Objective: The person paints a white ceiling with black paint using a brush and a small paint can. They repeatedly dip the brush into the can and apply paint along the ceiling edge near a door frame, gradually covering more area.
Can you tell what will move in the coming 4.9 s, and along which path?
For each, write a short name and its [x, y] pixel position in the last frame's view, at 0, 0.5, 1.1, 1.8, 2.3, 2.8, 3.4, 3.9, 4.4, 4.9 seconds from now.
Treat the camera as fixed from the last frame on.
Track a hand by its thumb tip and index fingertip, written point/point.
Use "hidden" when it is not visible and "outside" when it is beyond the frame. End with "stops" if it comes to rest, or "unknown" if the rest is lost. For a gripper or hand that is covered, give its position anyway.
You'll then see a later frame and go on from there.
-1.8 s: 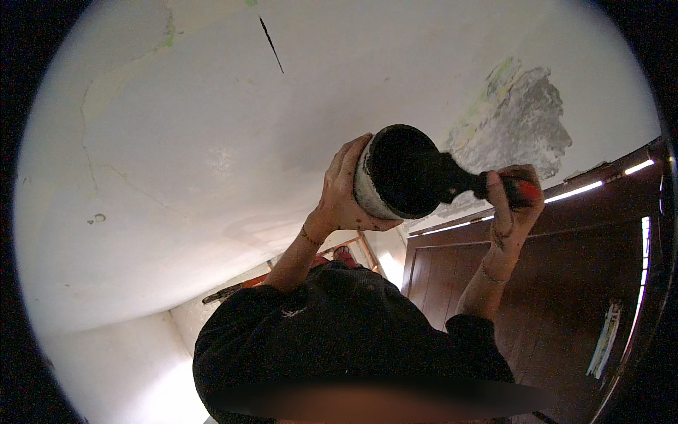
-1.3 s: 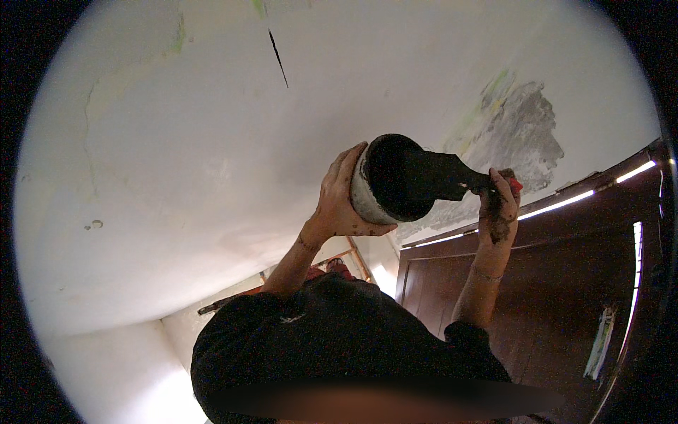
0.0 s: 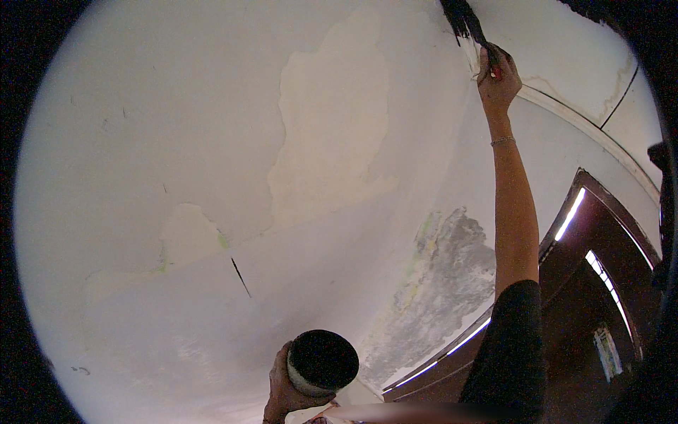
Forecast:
small round paint can: [322, 364] [318, 360] [321, 357] [318, 356] [316, 355] [311, 355] [314, 350] [309, 349] stops
paintbrush with red handle tip: [482, 45] [489, 71] [481, 68] [479, 67] [476, 57] [485, 64] [490, 74] [486, 84] [483, 88] [482, 81]
left hand: [334, 391]/[297, 340] [338, 391]/[292, 335] [332, 390]/[297, 334] [327, 384]/[296, 337] [323, 374]/[305, 335] [322, 380]/[299, 336] [328, 365]/[310, 333] [317, 386]/[276, 325] stops
right hand: [484, 49]/[489, 45] [492, 77]/[496, 74] [480, 73]/[483, 69] [480, 76]/[483, 71] [478, 65]/[481, 60] [487, 71]/[491, 66] [489, 84]/[494, 80] [486, 94]/[488, 91] [483, 97]/[485, 95] [482, 93]/[485, 87]

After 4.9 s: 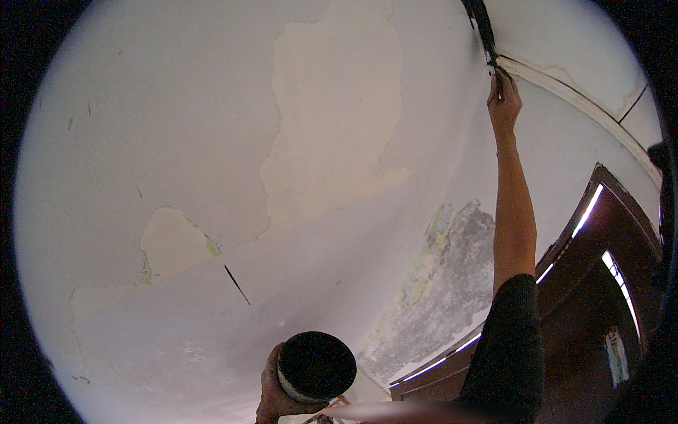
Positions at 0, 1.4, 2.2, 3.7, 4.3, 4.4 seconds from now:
paintbrush with red handle tip: [495, 66] [491, 80] [491, 82] [494, 71] [496, 66] [494, 54]
right hand: [495, 78]/[497, 72] [487, 89]/[494, 83] [490, 95]/[496, 86] [494, 83]/[497, 73] [497, 75]/[500, 64] [495, 65]/[496, 56]

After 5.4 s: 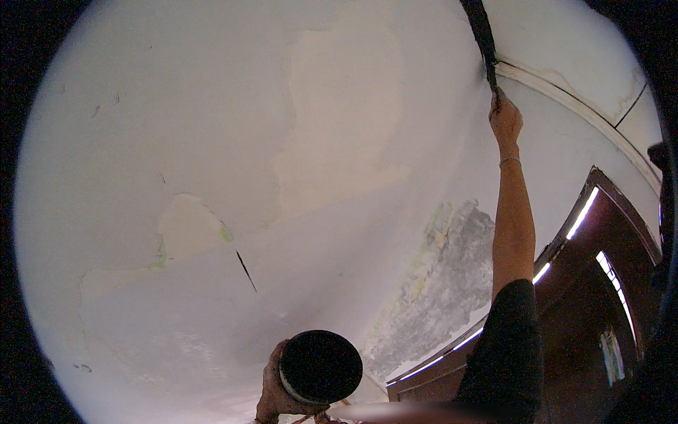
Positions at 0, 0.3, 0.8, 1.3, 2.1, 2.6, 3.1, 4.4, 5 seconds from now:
small round paint can: [320, 368] [320, 366] [320, 363] [319, 362] hidden hidden [313, 347] [328, 354] [329, 357]
paintbrush with red handle tip: [493, 83] [492, 86] [484, 62] [492, 73] [513, 86] [511, 79] [510, 70] [510, 128] [529, 102]
right hand: [494, 95]/[496, 88] [493, 96]/[495, 89] [483, 73]/[486, 66] [493, 90]/[495, 80] [513, 90]/[515, 88] [512, 70]/[517, 80] [511, 70]/[514, 73] [516, 99]/[523, 120] [546, 91]/[540, 100]

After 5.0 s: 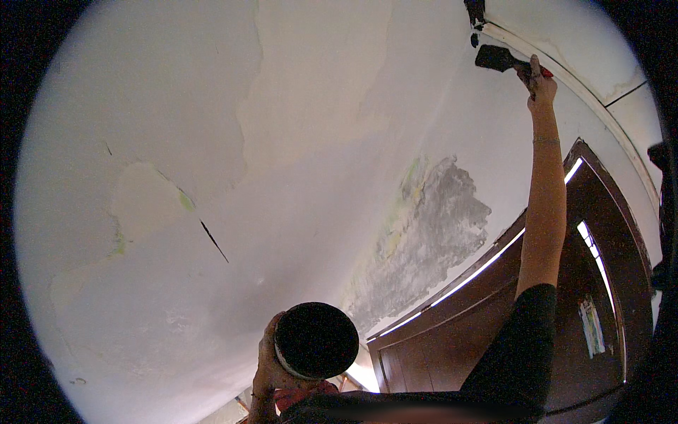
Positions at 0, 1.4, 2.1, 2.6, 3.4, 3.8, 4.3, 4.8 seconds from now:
small round paint can: [317, 341] [299, 326] [298, 322] [302, 330] [299, 324] [299, 319] [306, 334] [306, 331]
paintbrush with red handle tip: [512, 64] [500, 35] [485, 45] [495, 38] [484, 39] [485, 37] [501, 40] [490, 27]
left hand: [318, 371]/[289, 315] [303, 367]/[270, 298] [299, 355]/[271, 293] [305, 367]/[275, 302] [303, 366]/[270, 297] [299, 360]/[273, 295] [304, 371]/[276, 306] [302, 369]/[276, 307]
right hand: [533, 56]/[524, 63] [499, 40]/[500, 41] [483, 48]/[478, 50] [494, 43]/[493, 43] [482, 41]/[477, 45] [482, 40]/[484, 43] [499, 44]/[500, 48] [490, 25]/[496, 30]

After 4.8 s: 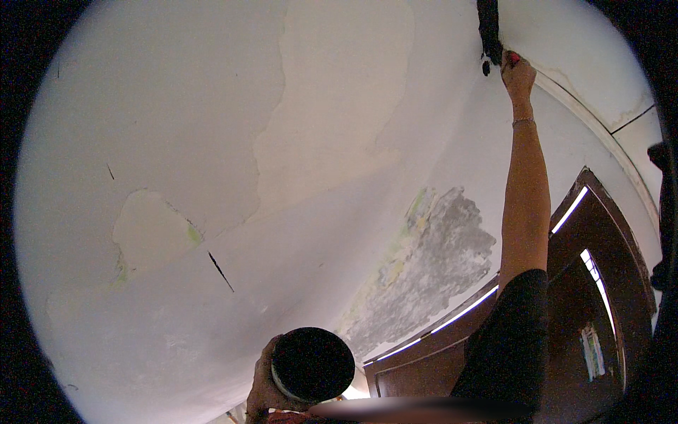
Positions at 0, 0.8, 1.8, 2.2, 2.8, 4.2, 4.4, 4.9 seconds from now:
small round paint can: [312, 366] [354, 359] [374, 373] [376, 370] [391, 366] [410, 317] [415, 328] [406, 332]
paintbrush with red handle tip: [501, 54] [433, 354] [405, 382] [402, 374] [418, 364] [443, 319] [447, 335] [462, 344]
left hand: [308, 403]/[280, 341] [361, 387]/[339, 338] [379, 399]/[365, 359] [379, 396]/[361, 353] [396, 391]/[370, 345] [405, 352]/[394, 280] [407, 361]/[401, 293] [391, 370]/[396, 297]
right hand: [501, 52]/[507, 57] [455, 357]/[447, 356] [401, 388]/[406, 379] [399, 381]/[401, 372] [412, 364]/[422, 356] [445, 324]/[451, 313] [451, 335]/[454, 327] [464, 354]/[477, 341]

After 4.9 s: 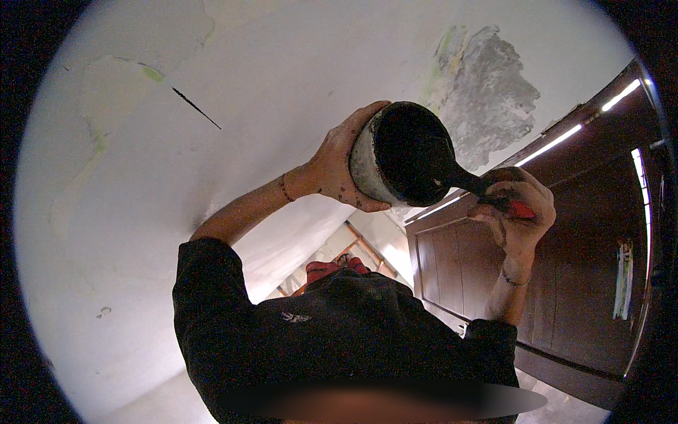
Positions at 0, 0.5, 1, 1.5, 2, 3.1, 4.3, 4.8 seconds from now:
small round paint can: [402, 154] [392, 147] [386, 137] [381, 133] [380, 139] [353, 129] stops
paintbrush with red handle tip: [469, 181] [450, 150] [464, 144] [466, 129] [472, 117] hidden hidden hidden
left hand: [383, 205]/[388, 104] [379, 199]/[382, 101] [375, 191]/[367, 92] [373, 187]/[364, 89] [371, 190]/[363, 96] [342, 184]/[328, 86] [337, 188]/[328, 88] [333, 191]/[331, 88]
right hand: [472, 198]/[490, 181] [444, 152]/[458, 148] [466, 145]/[481, 144] [496, 142]/[508, 157] [502, 142]/[510, 150] unknown

